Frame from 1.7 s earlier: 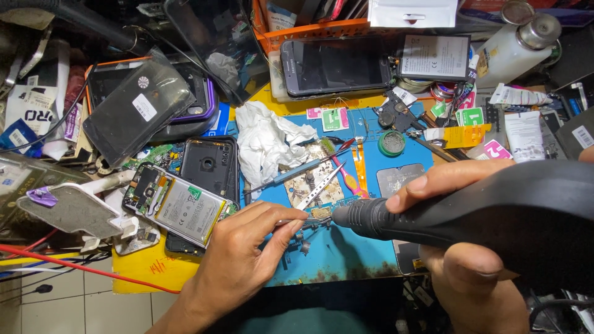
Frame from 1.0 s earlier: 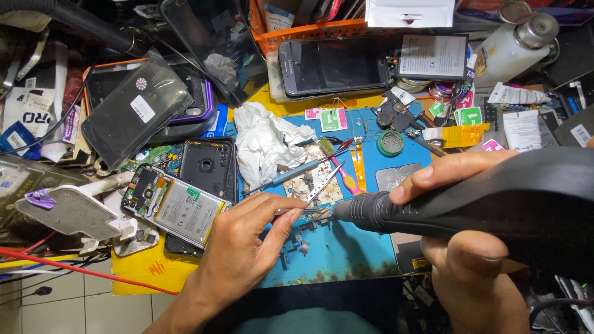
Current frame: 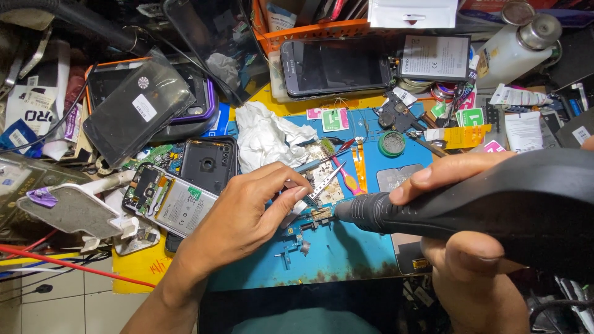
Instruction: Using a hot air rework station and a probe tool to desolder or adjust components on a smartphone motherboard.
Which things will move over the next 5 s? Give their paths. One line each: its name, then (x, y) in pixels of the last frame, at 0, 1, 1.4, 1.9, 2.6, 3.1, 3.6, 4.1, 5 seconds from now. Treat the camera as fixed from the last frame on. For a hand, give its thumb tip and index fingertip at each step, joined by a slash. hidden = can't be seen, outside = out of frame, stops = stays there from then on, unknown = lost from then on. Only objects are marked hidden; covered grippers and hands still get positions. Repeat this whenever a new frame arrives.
black hot air gun: (483, 204) (462, 215) (462, 214) (461, 214) (458, 214) (454, 219) (445, 225) stops
metal tweezers: (299, 193) (275, 225) (278, 224) (279, 223) (282, 224) (290, 231) (286, 236) (285, 236) (282, 228)
left hand: (304, 190)/(307, 193) (276, 229)/(280, 226) (279, 229)/(283, 222) (280, 227)/(283, 220) (288, 229)/(287, 220) (292, 236)/(290, 226) (293, 240)/(297, 228) (291, 239)/(294, 230) (285, 232)/(289, 224)
right hand: (481, 261)/(424, 185) (462, 271)/(411, 190) (458, 267)/(411, 189) (463, 275)/(413, 189) (456, 272)/(407, 189) (443, 276)/(399, 195) (422, 272)/(386, 200) stops

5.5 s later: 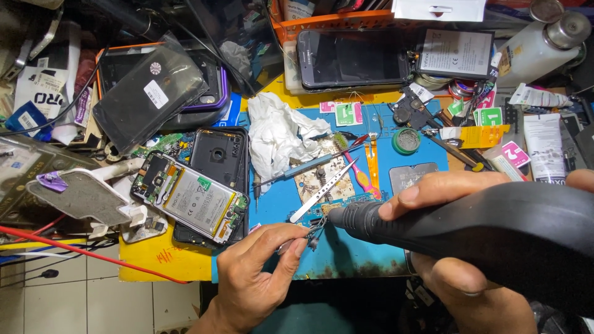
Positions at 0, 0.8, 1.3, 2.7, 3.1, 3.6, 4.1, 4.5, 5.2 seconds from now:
right hand: (454, 274)/(408, 196) (457, 276)/(408, 198) (463, 279)/(407, 199) (451, 280)/(405, 199) (452, 277)/(405, 199) (454, 281)/(403, 200) (459, 286)/(408, 197) (465, 284)/(411, 193) (475, 289)/(418, 198)

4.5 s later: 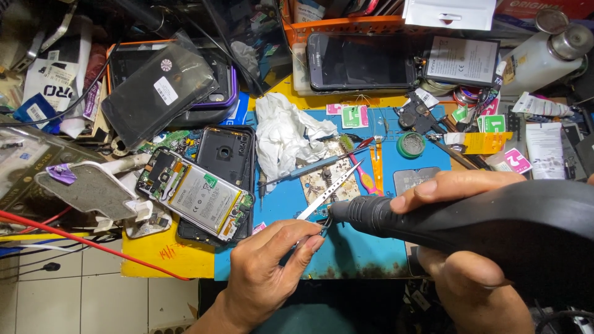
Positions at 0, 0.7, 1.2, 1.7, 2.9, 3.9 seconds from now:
right hand: (482, 278)/(421, 194) (493, 283)/(428, 198) (503, 295)/(431, 201) (487, 285)/(425, 194) (495, 275)/(434, 189) (502, 277)/(432, 197)

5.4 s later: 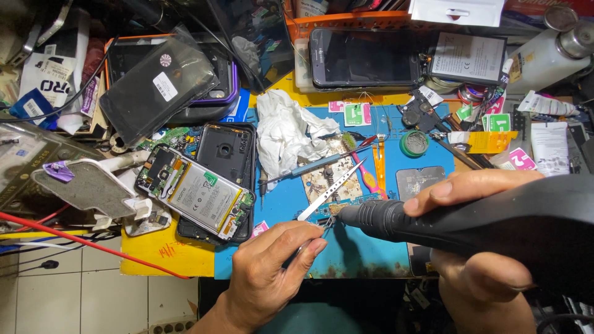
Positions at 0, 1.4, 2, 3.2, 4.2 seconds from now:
black hot air gun: (490, 221) (492, 223) (489, 224) (532, 228) (505, 222)
right hand: (508, 279)/(439, 195) (505, 288)/(436, 197) (495, 288)/(425, 201) (484, 254)/(586, 167) (510, 189)/(403, 202)

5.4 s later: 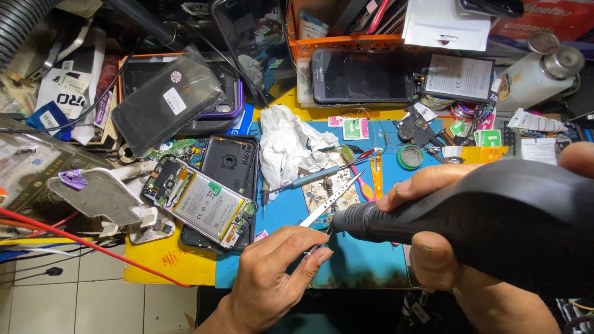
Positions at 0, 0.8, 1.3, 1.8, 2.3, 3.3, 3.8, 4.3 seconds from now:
black hot air gun: (478, 215) (466, 215) (463, 219) (470, 208) (464, 219) outside outside outside
metal tweezers: (316, 248) (316, 249) (315, 246) (316, 245) (314, 249) (302, 249) (285, 233) (295, 237)
left hand: (327, 253)/(326, 241) (305, 262)/(323, 240) (308, 251)/(323, 237) (310, 252)/(325, 239) (305, 260)/(323, 245) (289, 259)/(307, 247) (279, 254)/(290, 226) (282, 247)/(298, 229)
right hand: (410, 235)/(406, 195) (412, 238)/(409, 196) (416, 238)/(407, 199) (434, 235)/(424, 192) (431, 247)/(411, 197) unknown

